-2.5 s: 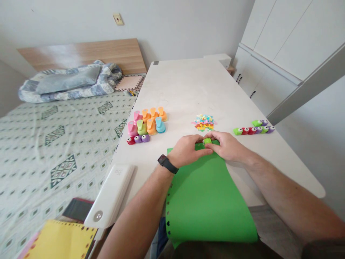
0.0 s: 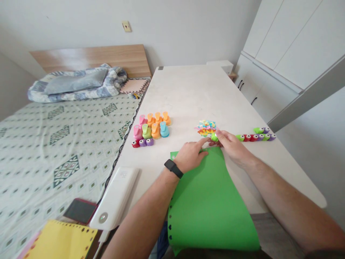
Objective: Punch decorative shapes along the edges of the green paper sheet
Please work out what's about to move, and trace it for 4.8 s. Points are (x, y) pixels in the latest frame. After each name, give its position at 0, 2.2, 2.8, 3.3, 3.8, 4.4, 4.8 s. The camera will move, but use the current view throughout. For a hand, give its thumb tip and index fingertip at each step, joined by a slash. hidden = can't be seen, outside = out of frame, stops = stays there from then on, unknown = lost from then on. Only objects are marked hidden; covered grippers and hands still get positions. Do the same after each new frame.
small green craft punch: (215, 137) (155, 142) stops
small green craft punch: (259, 130) (259, 130) (259, 130) (260, 131) (231, 129) (212, 143) (211, 145)
right hand: (217, 131)/(211, 137) (154, 145)/(157, 138) (190, 129)/(194, 122) (258, 129)/(262, 127) (233, 129)/(234, 127) (212, 144)/(215, 139) (211, 148)/(214, 141)

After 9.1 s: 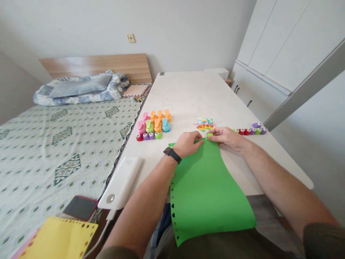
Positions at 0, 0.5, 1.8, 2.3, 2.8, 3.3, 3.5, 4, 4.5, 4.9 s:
small green craft punch: (210, 135) (209, 135) (210, 136) (210, 136) (208, 137) (208, 137) (207, 138) (208, 138) (210, 130) (212, 128)
left hand: (203, 141)/(202, 140) (203, 141)/(202, 141) (203, 141)/(202, 141) (204, 140)/(202, 140) (213, 144)/(208, 135) (213, 144)/(210, 137) (213, 144)/(209, 139) (213, 145)/(209, 135) (203, 142)/(205, 139) (203, 142)/(205, 139)
right hand: (209, 139)/(207, 136) (208, 140)/(207, 136) (207, 141)/(207, 137) (207, 141)/(207, 136) (206, 142)/(205, 137) (206, 143)/(204, 137) (207, 144)/(204, 138) (207, 143)/(205, 138) (209, 131)/(208, 132) (213, 123)/(210, 129)

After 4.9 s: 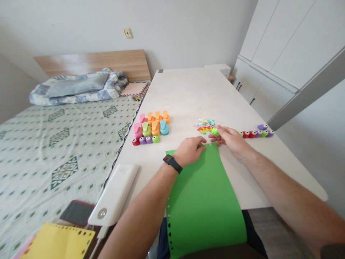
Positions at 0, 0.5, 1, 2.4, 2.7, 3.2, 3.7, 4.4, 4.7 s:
green paper sheet: (204, 200) (204, 201) (201, 202) (203, 206) (203, 207) (203, 207) (203, 207) (204, 211) (205, 215)
small green craft punch: (215, 132) (214, 132) (216, 130) (222, 127) (222, 127) (216, 129) (216, 129) (199, 129) (171, 135)
left hand: (205, 148)/(207, 144) (205, 147)/(208, 143) (199, 150)/(199, 152) (201, 157)/(203, 156) (201, 156)/(204, 156) (201, 157)/(204, 157) (201, 157)/(204, 157) (202, 159)/(204, 157) (202, 161)/(204, 159)
right hand: (215, 126)/(212, 132) (215, 127)/(212, 133) (219, 125)/(215, 131) (229, 120)/(217, 129) (227, 120)/(219, 130) (215, 124)/(219, 128) (215, 124)/(219, 128) (196, 129)/(200, 128) (168, 140)/(173, 138)

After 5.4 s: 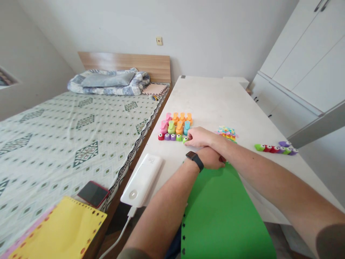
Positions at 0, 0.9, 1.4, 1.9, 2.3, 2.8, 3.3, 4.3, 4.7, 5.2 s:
green paper sheet: hidden (224, 214) (223, 207) (224, 204) stops
small purple craft punch: (284, 144) (284, 144) (284, 144) (286, 140) (242, 135) (235, 144) (235, 145) (235, 148) stops
right hand: (185, 144)/(190, 141) (206, 128)/(209, 130) (280, 130)/(285, 131) (284, 139)/(288, 140) (244, 135)/(245, 134) (235, 143)/(236, 144) (235, 146)/(235, 143) (235, 153)/(228, 147) (234, 154)/(229, 150) (232, 154)/(229, 150)

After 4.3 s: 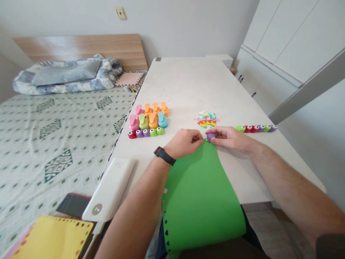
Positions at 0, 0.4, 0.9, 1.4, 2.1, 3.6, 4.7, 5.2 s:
small purple craft punch: (211, 137) (211, 138) (212, 138) (212, 138) (213, 138) (212, 134) (215, 129) (215, 129)
left hand: (202, 142)/(203, 143) (203, 142)/(203, 144) (203, 142)/(204, 144) (203, 143)/(204, 144) (205, 142)/(204, 144) (204, 143)/(206, 141) (205, 145)/(211, 135) (205, 146)/(212, 136)
right hand: (211, 142)/(206, 135) (211, 143)/(207, 139) (209, 143)/(207, 139) (210, 143)/(208, 139) (210, 144)/(208, 139) (210, 140)/(208, 136) (217, 121)/(211, 131) (217, 122)/(211, 132)

